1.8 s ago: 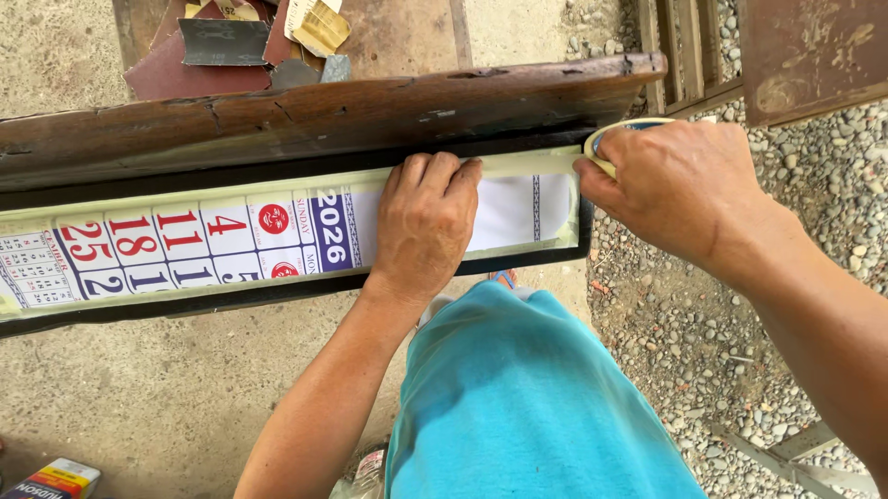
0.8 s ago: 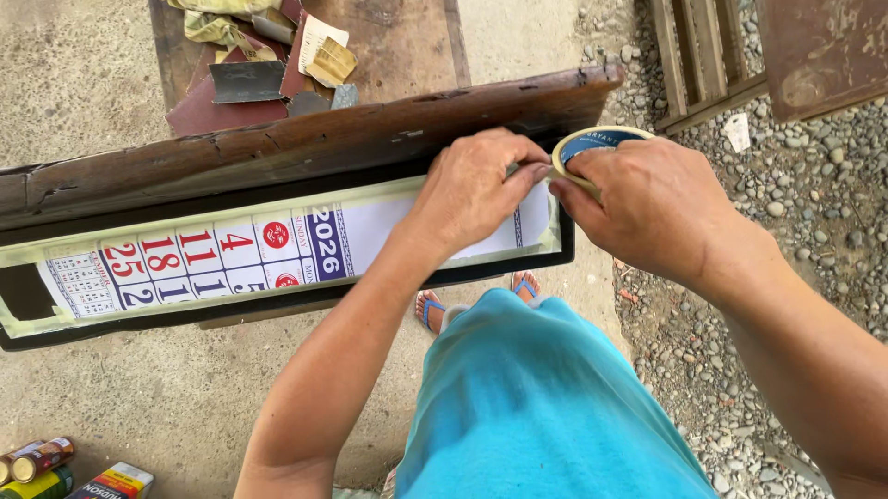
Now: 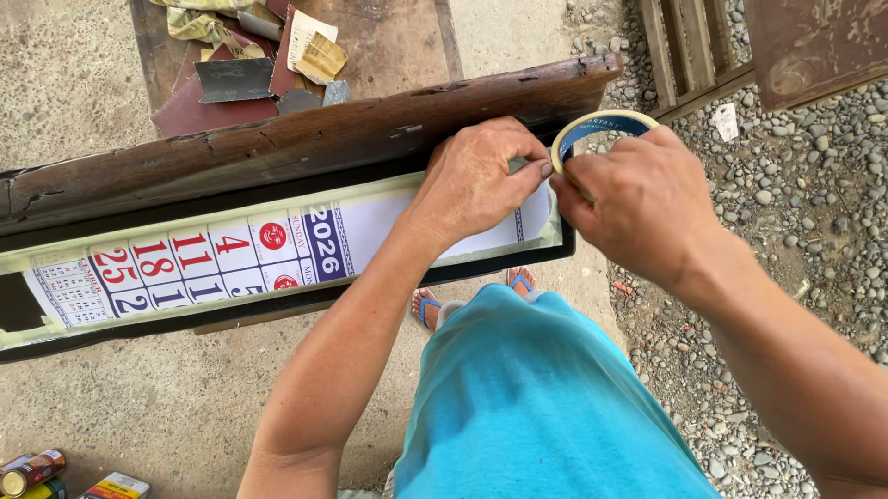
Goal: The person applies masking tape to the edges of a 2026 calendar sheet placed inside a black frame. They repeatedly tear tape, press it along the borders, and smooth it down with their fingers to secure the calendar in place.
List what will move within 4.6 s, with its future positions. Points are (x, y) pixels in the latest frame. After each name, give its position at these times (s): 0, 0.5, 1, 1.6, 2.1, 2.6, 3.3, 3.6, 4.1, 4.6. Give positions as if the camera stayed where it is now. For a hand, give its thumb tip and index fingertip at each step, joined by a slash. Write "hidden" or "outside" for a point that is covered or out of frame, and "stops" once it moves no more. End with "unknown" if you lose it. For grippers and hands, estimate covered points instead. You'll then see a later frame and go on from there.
masking tape roll with blue core: (605, 144) (688, 53) (429, 72) (408, 69) stops
left hand: (543, 168)/(542, 162) (552, 182)/(541, 179) (543, 200)/(537, 200) (524, 173)/(526, 181) (545, 176)/(534, 172) (432, 231)/(430, 199) (424, 247)/(420, 212) (424, 254)/(420, 219) (470, 233)/(461, 194) (501, 219)/(484, 183)
right hand: (555, 185)/(584, 193) (677, 98)/(688, 90) (427, 85)/(413, 74) (562, 211)/(569, 192) (543, 194)/(554, 197) (558, 165)/(565, 177) (550, 178)/(564, 189) (545, 182)/(565, 198) (547, 173)/(580, 180) (542, 212)/(513, 179)

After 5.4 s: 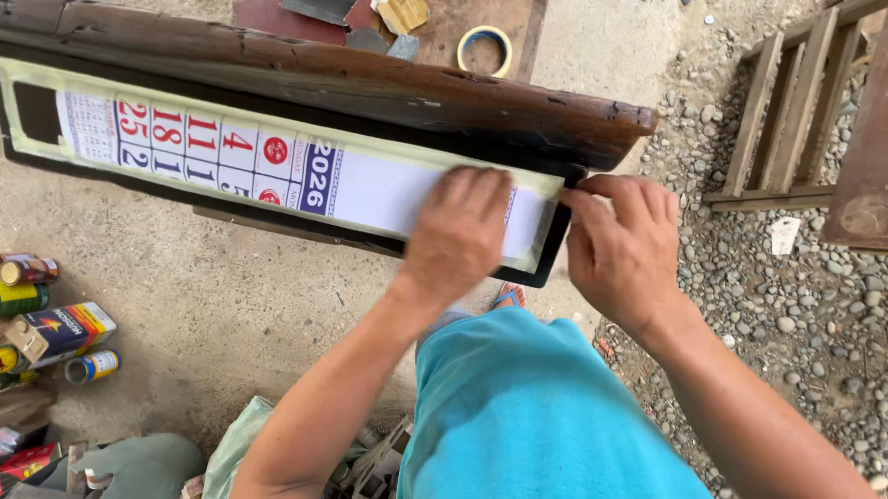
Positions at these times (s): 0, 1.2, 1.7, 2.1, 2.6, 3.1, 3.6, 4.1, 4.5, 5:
left hand: (497, 207)/(502, 171) (408, 194)/(415, 160) (234, 142)/(232, 108) (101, 106)/(94, 77) (88, 112)/(92, 85) (121, 105)/(140, 106) (87, 118)/(112, 97) (336, 163)/(349, 137) (392, 178)/(400, 141) (305, 149)/(319, 122)
right hand: (581, 220)/(564, 195) (500, 222)/(479, 178) (350, 182)/(334, 133) (169, 138)/(164, 101) (129, 147)/(102, 95) (335, 194)/(328, 142) (534, 228)/(533, 186) (538, 218)/(532, 189) (530, 211)/(521, 181) (400, 180)/(384, 143)

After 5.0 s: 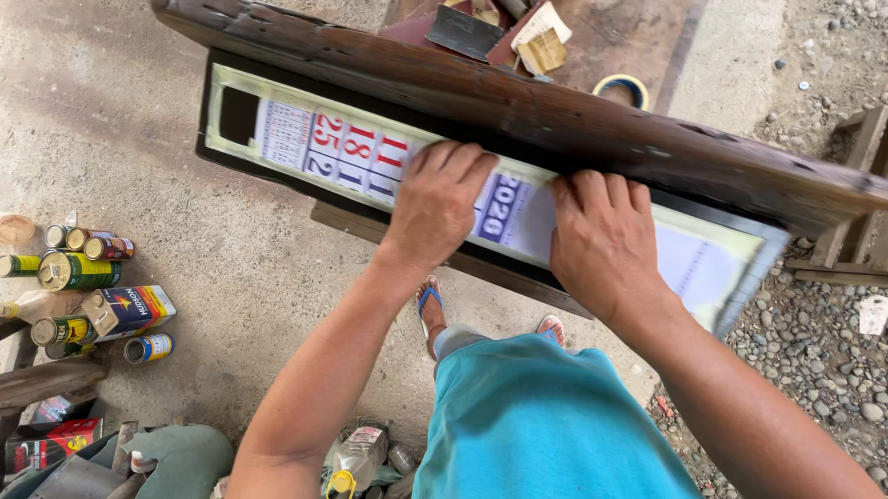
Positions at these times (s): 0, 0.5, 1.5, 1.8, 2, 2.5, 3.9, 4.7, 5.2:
masking tape roll with blue core: (620, 94) (620, 94) (621, 110) (615, 103) (558, 146) (344, 305) (389, 266) (325, 201) (332, 161)
left hand: (470, 178)/(490, 154) (266, 118)/(278, 92) (378, 330)/(375, 338) (393, 359)/(393, 361) (365, 351)/(369, 346) (296, 288)/(284, 264) (333, 286)/(331, 266) (276, 185)/(293, 193) (237, 120)/(241, 129)
right hand: (567, 218)/(556, 181) (353, 161)/(342, 120) (609, 137)/(613, 121) (605, 132)/(600, 109) (575, 89)/(577, 63) (356, 324)/(345, 305) (395, 311)/(366, 278) (313, 238)/(271, 193) (299, 164)/(279, 149)

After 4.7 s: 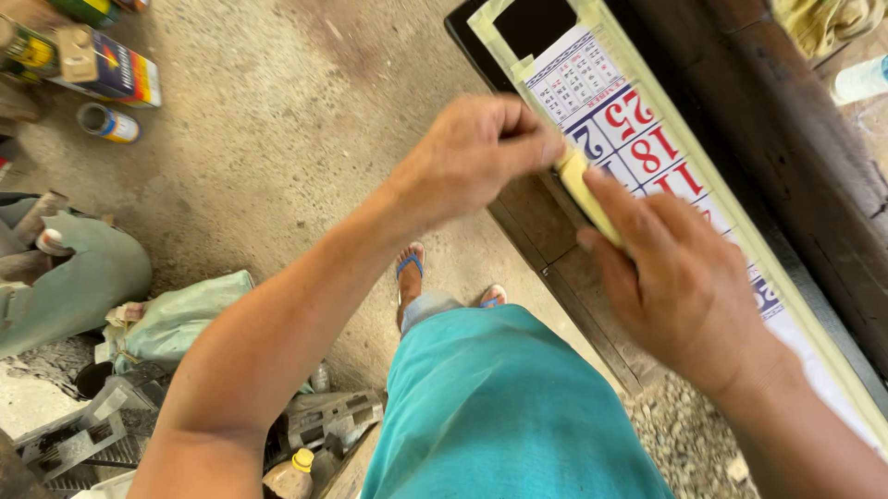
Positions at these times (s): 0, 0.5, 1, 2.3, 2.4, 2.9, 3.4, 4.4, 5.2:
masking tape roll with blue core: (594, 197) (599, 141) hidden hidden hidden (623, 171) (633, 191) hidden hidden
left hand: (557, 145)/(552, 158) (513, 17)/(502, 27) (504, 23)/(493, 23) (504, 26)/(490, 33) (503, 33)/(491, 41) (511, 40)/(498, 42) (524, 57)/(514, 58) (520, 57)/(509, 59) (516, 59)/(504, 61)
right hand: (581, 240)/(590, 171) (607, 145)/(585, 107) (614, 166)/(591, 119) (607, 176)/(586, 124) (610, 189)/(586, 133) (623, 195)/(590, 136) (634, 215)/(603, 162) (616, 219)/(591, 161) (607, 215)/(586, 161)

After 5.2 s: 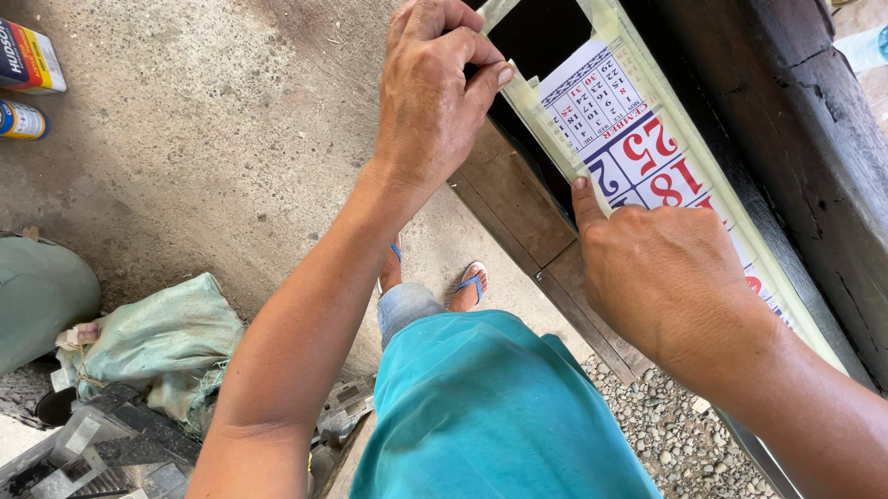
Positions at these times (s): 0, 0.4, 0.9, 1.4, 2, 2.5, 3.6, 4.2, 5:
masking tape roll with blue core: hidden hidden hidden hidden (640, 224) (644, 234) (720, 344) (708, 329) (706, 321)
left hand: (510, 65)/(496, 68) (510, 73)/(505, 61) (516, 128)/(526, 114) (509, 92)/(525, 97) (574, 154)/(569, 151) (590, 163)/(588, 166) (565, 162)/(560, 162) (597, 209)/(593, 205) (567, 159)/(560, 151)
right hand: (621, 250)/(591, 181) (615, 244)/(592, 175) (604, 242)/(584, 174) (606, 242)/(587, 174) (609, 258)/(589, 175) (623, 258)/(612, 203) (658, 319)/(624, 240) (640, 307)/(626, 227) (638, 305)/(621, 227)

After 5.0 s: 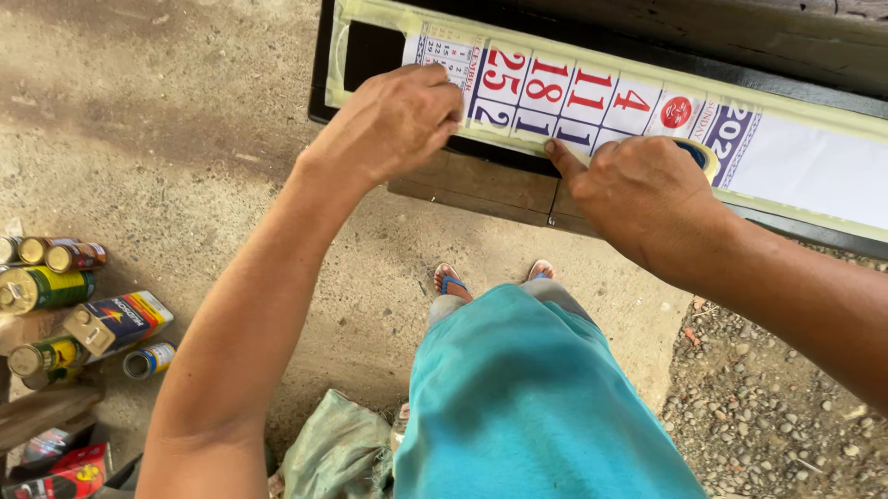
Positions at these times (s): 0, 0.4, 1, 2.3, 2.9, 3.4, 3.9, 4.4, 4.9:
masking tape roll with blue core: (680, 161) (637, 144) (701, 164) hidden hidden (728, 170) (774, 178) (801, 191) (828, 204)
left hand: (466, 124)/(459, 123) (534, 122)/(530, 127) (521, 134)/(520, 131) (596, 137)/(587, 143) (585, 153)/(583, 150) (614, 152)/(605, 155) (600, 158)/(602, 155) (593, 162)/(597, 156) (638, 170)/(631, 165)
right hand: (614, 190)/(553, 140) (637, 172)/(591, 131) (694, 195)/(643, 162) (679, 182)/(611, 153) (673, 188)/(616, 154) (741, 201)/(684, 164) (784, 199)/(707, 172) (751, 221)/(686, 171) (738, 220)/(676, 168)

